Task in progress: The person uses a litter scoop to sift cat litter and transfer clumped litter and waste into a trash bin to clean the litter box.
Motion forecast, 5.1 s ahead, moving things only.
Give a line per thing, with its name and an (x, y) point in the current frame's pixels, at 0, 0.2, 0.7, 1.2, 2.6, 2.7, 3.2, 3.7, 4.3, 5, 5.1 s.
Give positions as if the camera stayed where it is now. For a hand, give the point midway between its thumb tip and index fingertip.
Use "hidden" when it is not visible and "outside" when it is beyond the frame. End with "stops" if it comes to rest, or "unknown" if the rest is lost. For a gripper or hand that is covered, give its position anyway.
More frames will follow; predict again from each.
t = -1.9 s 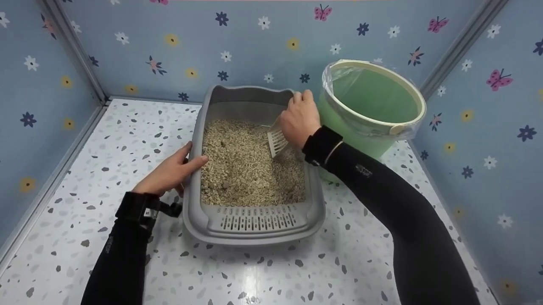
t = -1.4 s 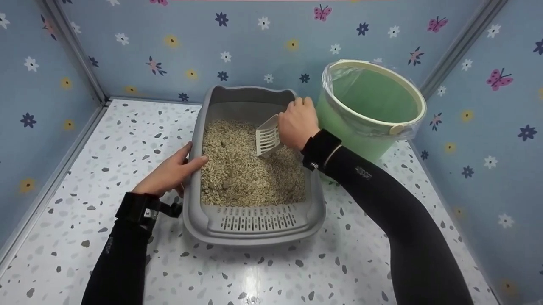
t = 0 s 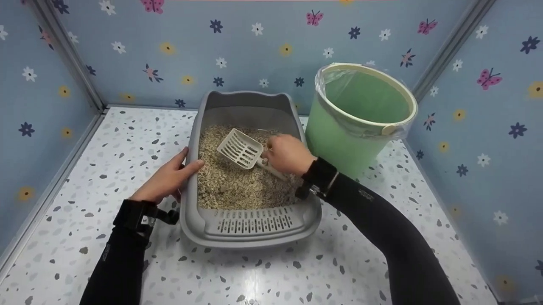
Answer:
gray litter box: (250, 171) (250, 171) (250, 172) (233, 168) (218, 173) (215, 172) (214, 170) (211, 168) (214, 165) stops
beige slotted litter scoop: (249, 155) (254, 165) stops
left hand: (188, 149) (184, 155) (189, 180) (165, 167) (133, 177) (129, 166) (124, 176) (122, 167) (130, 164) (135, 183) (135, 175)
right hand: (262, 150) (284, 144) (295, 162) (280, 171) (285, 151) (287, 155) (293, 151) (293, 150) (295, 165) (291, 155) (292, 163)

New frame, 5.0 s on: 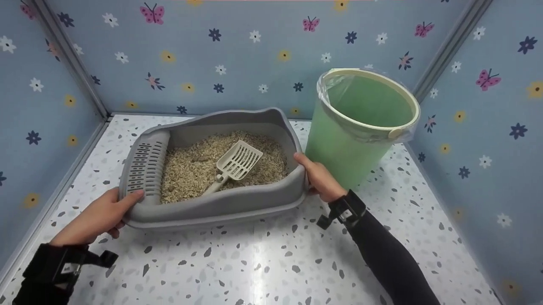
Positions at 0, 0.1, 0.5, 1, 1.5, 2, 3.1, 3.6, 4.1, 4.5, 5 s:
gray litter box: (214, 169) (215, 169) (221, 170) (222, 172) (228, 170) (229, 172) (238, 174) (243, 178) stops
left hand: (135, 189) (135, 181) (134, 165) (142, 176) (146, 159) (163, 156) (175, 148) (183, 150) stops
right hand: (290, 159) (290, 168) (296, 176) (296, 170) (300, 158) (295, 180) (293, 170) (296, 178) (241, 156) (225, 167) (231, 157)

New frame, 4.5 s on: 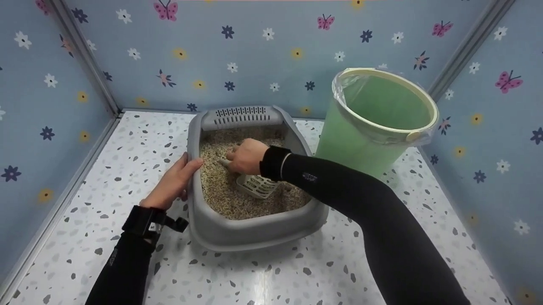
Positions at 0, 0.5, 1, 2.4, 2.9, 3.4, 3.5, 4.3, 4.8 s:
beige slotted litter scoop: (251, 180) (254, 178) (242, 147) (219, 141) (220, 142) (232, 140) (235, 143) (221, 150) (240, 138)
right hand: (236, 166) (243, 156) (255, 126) (229, 136) (229, 133) (242, 141) (246, 144) (237, 146) (253, 144)

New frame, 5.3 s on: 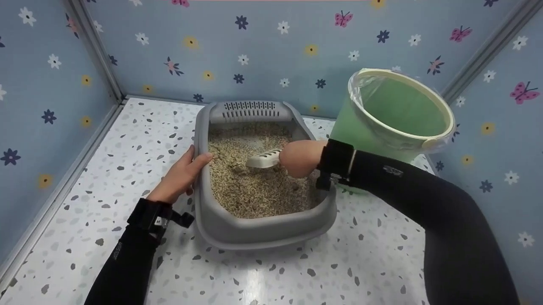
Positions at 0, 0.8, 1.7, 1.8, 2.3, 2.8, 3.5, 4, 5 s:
beige slotted litter scoop: (269, 158) (270, 130) (277, 153) (278, 146) (271, 138) (287, 145) (302, 159) (296, 161) (286, 164)
right hand: (290, 162) (279, 139) (298, 144) (298, 139) (283, 138) (297, 126) (306, 130) unknown

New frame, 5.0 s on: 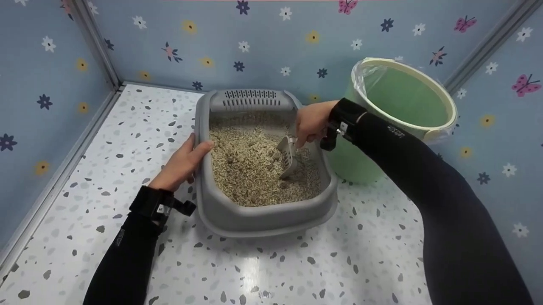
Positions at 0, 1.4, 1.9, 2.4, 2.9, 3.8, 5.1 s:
beige slotted litter scoop: (288, 153) (243, 156) (242, 158) (235, 154) (250, 133) (264, 113) (284, 108)
right hand: (298, 135) (248, 152) (249, 156) (253, 150) (270, 137) (283, 129) (301, 129)

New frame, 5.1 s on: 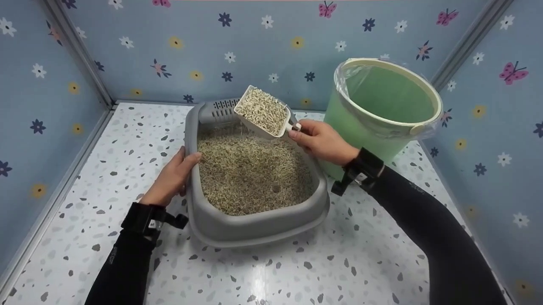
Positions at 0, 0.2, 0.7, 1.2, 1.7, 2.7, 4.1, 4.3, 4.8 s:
beige slotted litter scoop: (268, 115) (267, 113) (265, 117) (275, 150) (277, 153) (282, 150) (267, 116) (269, 111) (270, 110)
right hand: (287, 135) (285, 134) (283, 135) (294, 148) (296, 150) (301, 148) (287, 134) stops

